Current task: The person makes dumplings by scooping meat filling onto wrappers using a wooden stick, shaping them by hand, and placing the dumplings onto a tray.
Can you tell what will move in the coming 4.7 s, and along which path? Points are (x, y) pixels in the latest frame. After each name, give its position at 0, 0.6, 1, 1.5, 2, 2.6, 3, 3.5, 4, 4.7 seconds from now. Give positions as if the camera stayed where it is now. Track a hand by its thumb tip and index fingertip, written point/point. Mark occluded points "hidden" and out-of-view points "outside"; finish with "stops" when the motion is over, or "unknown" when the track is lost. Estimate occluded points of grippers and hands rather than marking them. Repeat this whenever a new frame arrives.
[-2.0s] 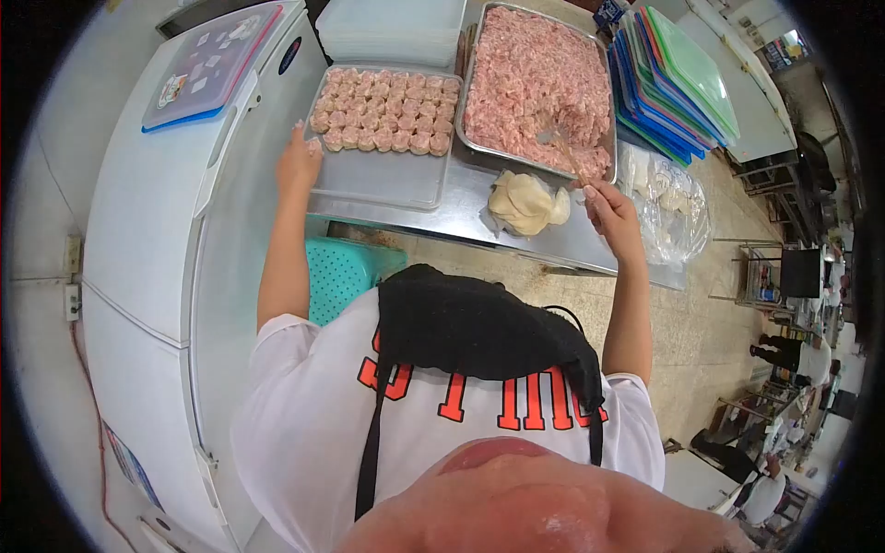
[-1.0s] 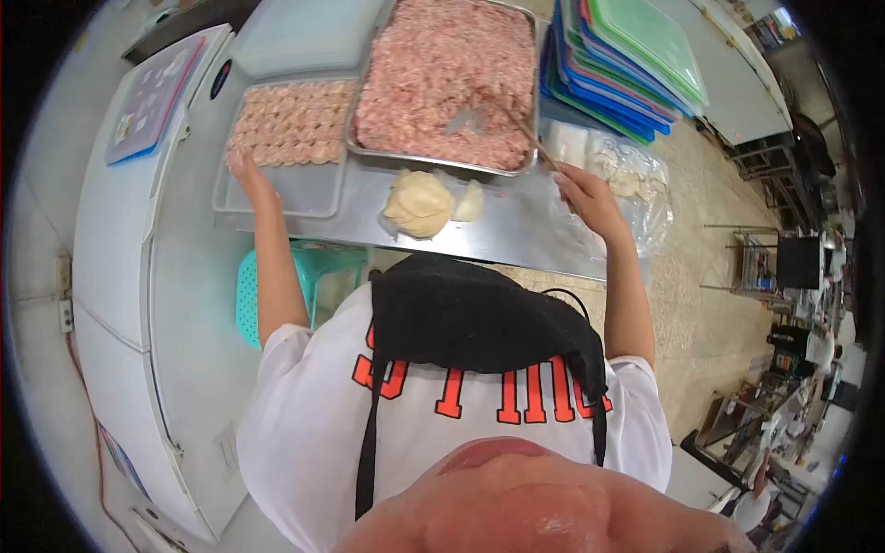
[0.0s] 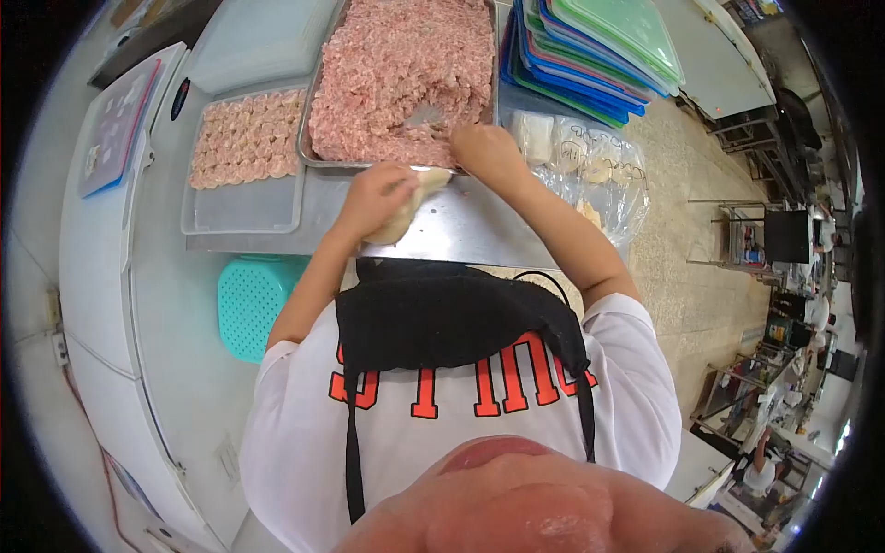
wooden spreading stick: (445, 119) (414, 125) (406, 109) (405, 105) (403, 100) (435, 130) (467, 130) (447, 133) (439, 150) (365, 150)
dumpling wrapper filled into a dumpling: (429, 181) (345, 97) (366, 87) (365, 93) (365, 101) (384, 126) (395, 122) (394, 131) (399, 142) (292, 150)
left hand: (412, 181)/(411, 181) (328, 86)/(338, 76) (315, 62)/(364, 56) (325, 61)/(357, 52) (390, 108)/(389, 64) (404, 136)/(398, 120) (423, 139)/(413, 101) (418, 143)/(408, 125) (416, 160)/(414, 129) (311, 171)/(311, 132)
right hand: (465, 142)/(468, 144) (436, 134)/(440, 140) (431, 123)/(434, 114) (438, 120)/(439, 106) (464, 118)/(460, 112) (470, 145)/(469, 139) (514, 147)/(503, 128) (484, 152)/(480, 143) (490, 163)/(482, 150) (417, 177)/(412, 158)

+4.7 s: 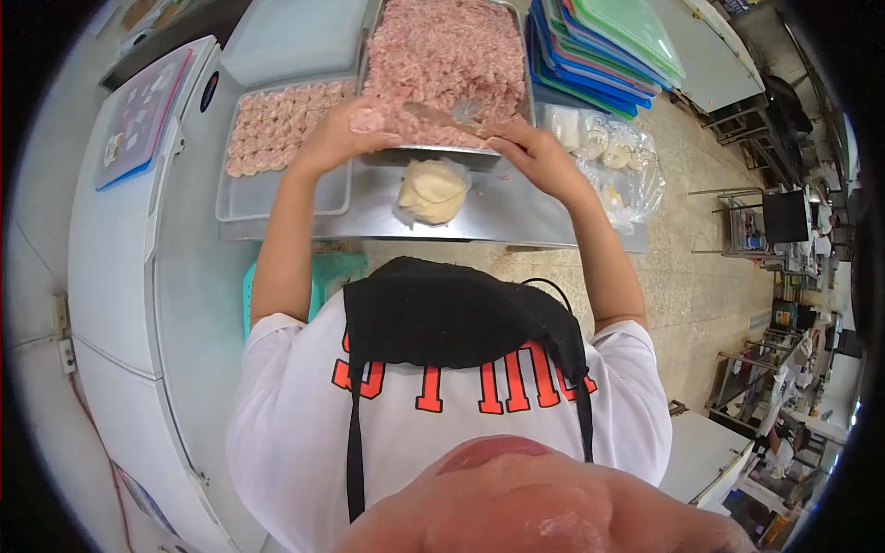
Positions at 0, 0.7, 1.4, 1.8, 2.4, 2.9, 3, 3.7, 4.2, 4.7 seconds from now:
wooden spreading stick: (447, 120) (460, 129) (513, 104) (517, 119) (510, 113) (474, 118) (481, 102) (460, 101) (455, 89) (458, 107)
dumpling wrapper filled into a dumpling: (365, 122) (340, 161) stops
dumpling wrapper filled into a dumpling: hidden hidden hidden hidden (447, 182) (431, 149) (437, 132) (414, 90) (393, 93) (424, 97)
left hand: (391, 137)/(386, 105) (345, 166)/(332, 131) (324, 158)/(322, 126) (426, 170)/(428, 152) (438, 189)/(434, 178) (413, 139)/(414, 141) (413, 113)/(423, 114) (365, 58)/(408, 57) (356, 58)/(392, 54) (449, 117)/(442, 86)
right hand: (496, 143)/(487, 130) (485, 161)/(485, 159) (541, 107)/(550, 112) (538, 116)/(539, 118) (528, 112)/(531, 114) (493, 118)/(498, 125) (499, 106)/(502, 117) (497, 125)/(496, 111) (504, 107)/(493, 92) (511, 123)/(502, 113)

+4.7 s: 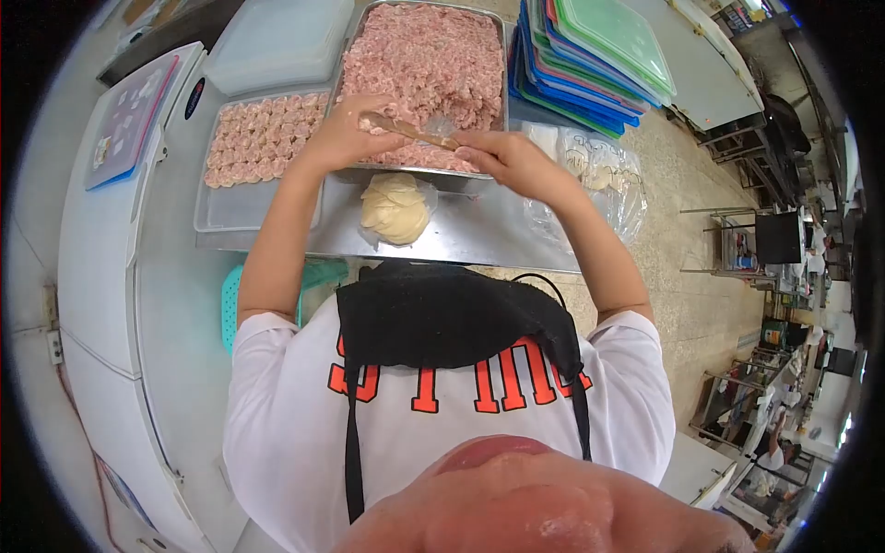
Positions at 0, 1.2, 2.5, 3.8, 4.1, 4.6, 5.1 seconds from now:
wooden spreading stick: (412, 131) (455, 119) (455, 104) (481, 126) (461, 103) (428, 140) (429, 132)
dumpling wrapper filled into a dumpling: (373, 123) (396, 128) (293, 181) stops
left hand: (402, 142)/(399, 107) (423, 150)/(415, 124) (299, 186)/(279, 155) (395, 197)/(392, 185) (386, 205)/(380, 201) (381, 203)/(380, 189) (389, 205)/(391, 190)
right hand: (466, 149)/(459, 137) (500, 148)/(490, 134) (481, 137)/(477, 127) (496, 113)/(501, 118) (475, 104)/(479, 104) (450, 135)/(459, 139) (453, 131)/(462, 133)

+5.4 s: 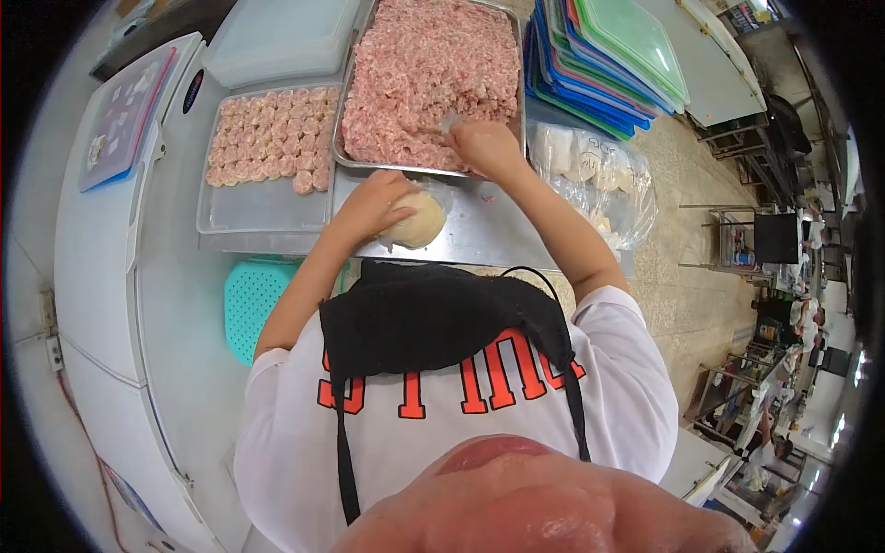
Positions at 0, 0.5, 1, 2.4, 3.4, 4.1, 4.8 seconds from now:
wooden spreading stick: (436, 131) (443, 146) (449, 144) (436, 172) (485, 147) (461, 126) (448, 121)
dumpling wrapper filled into a dumpling: hidden (411, 203) (413, 193) (410, 185) (396, 132) (412, 108) (359, 115)
round pale dumpling wrapper: hidden hidden hidden hidden (490, 191) (478, 207) (478, 207)
left hand: (412, 206)/(411, 191) (405, 195)/(404, 187) (407, 178)/(404, 173) (402, 178)/(399, 170) (368, 105)/(392, 95) (371, 85)/(410, 76) (325, 95)/(355, 86)
right hand: (454, 137)/(466, 138) (467, 148)/(476, 150) (467, 145)/(479, 151) (462, 174)/(471, 174) (483, 172)/(490, 185) (498, 146)/(503, 136) (479, 125)/(492, 129)

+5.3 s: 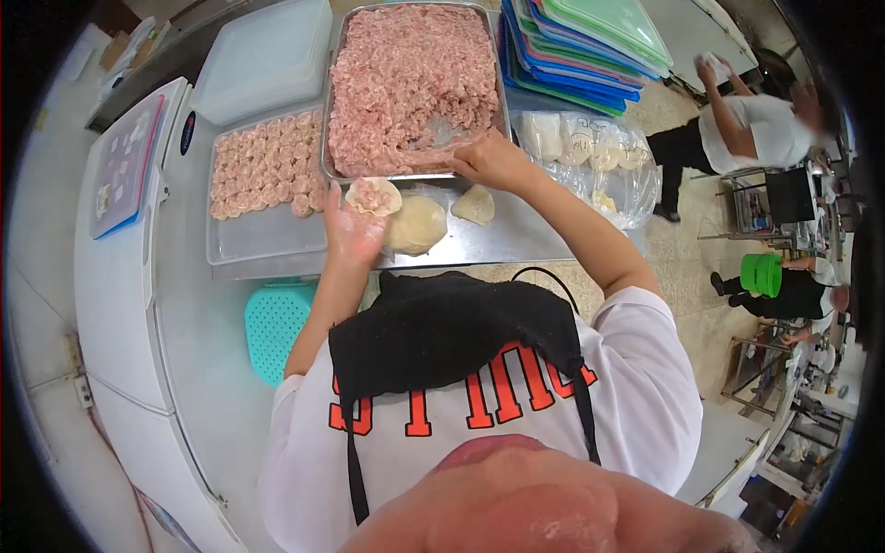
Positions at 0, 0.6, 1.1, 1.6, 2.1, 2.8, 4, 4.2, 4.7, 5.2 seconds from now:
wooden spreading stick: (433, 162) (457, 152) (422, 131) (457, 123) (472, 142) (442, 152) (329, 191) (333, 202) (441, 171) (456, 164)
dumpling wrapper filled into a dumpling: (373, 198) (370, 186) (378, 125) (405, 123) (414, 136) (383, 152) (291, 184) (298, 190) (241, 225) (284, 207)
left hand: (332, 178)/(367, 168) (338, 163)/(365, 156) (339, 93)/(379, 90) (429, 119)/(418, 61) (438, 144)/(424, 117) (409, 171)/(398, 146) (312, 203)/(300, 162) (322, 211)/(312, 169) (253, 229)/(236, 207) (287, 211)/(264, 184)
right hand: (452, 160)/(465, 158) (477, 155)/(480, 160) (476, 154)/(468, 141) (512, 147)/(503, 139) (519, 157)/(514, 141) (498, 166)/(494, 148) (379, 198)/(381, 174) (380, 214)/(385, 188) (473, 193)/(474, 178) (483, 185)/(482, 176)

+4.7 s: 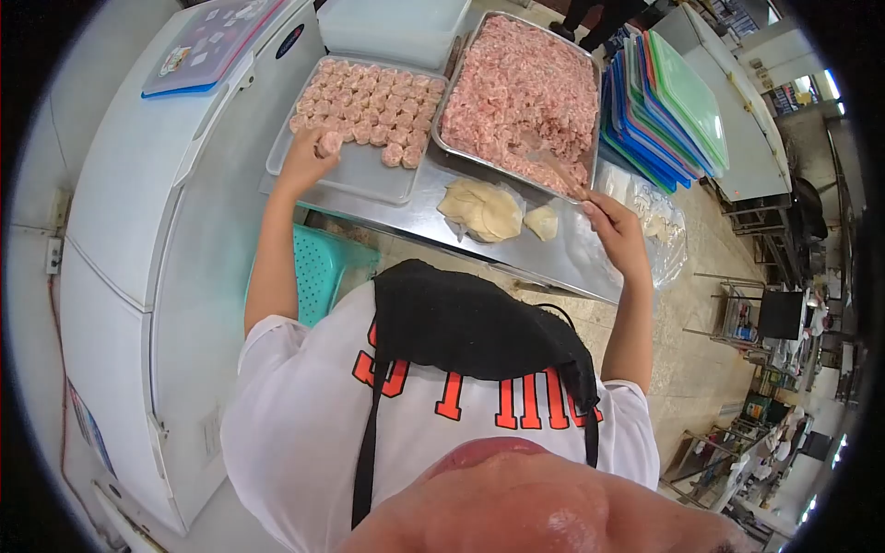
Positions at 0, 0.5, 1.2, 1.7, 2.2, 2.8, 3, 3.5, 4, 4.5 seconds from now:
wooden spreading stick: (564, 177) (573, 177) (589, 129) (576, 128) (573, 129) (565, 134) (579, 155) (587, 158) (547, 157) hidden
dumpling wrapper filled into a dumpling: (329, 144) (376, 148) stops
round pale dumpling wrapper: (542, 223) (542, 223) (542, 223) (542, 223) (542, 223) (543, 230) (526, 233) (534, 202) (528, 183) (501, 186)
left hand: (341, 152)/(331, 125) (377, 153)/(367, 118) outside (510, 146)/(502, 139) (500, 214)/(499, 198) (555, 234)/(566, 217) (550, 228)/(553, 220) (552, 192)/(549, 192) (532, 159)/(536, 153) (515, 173)/(517, 163)
right hand: (586, 204)/(585, 194) (592, 201)/(587, 195) (592, 153)/(586, 168) (584, 157)/(575, 170) (586, 159)/(574, 164) (591, 158)/(588, 158) (599, 181)/(595, 181) (610, 182)/(607, 182) (567, 159)/(567, 160) (561, 169)/(562, 173)

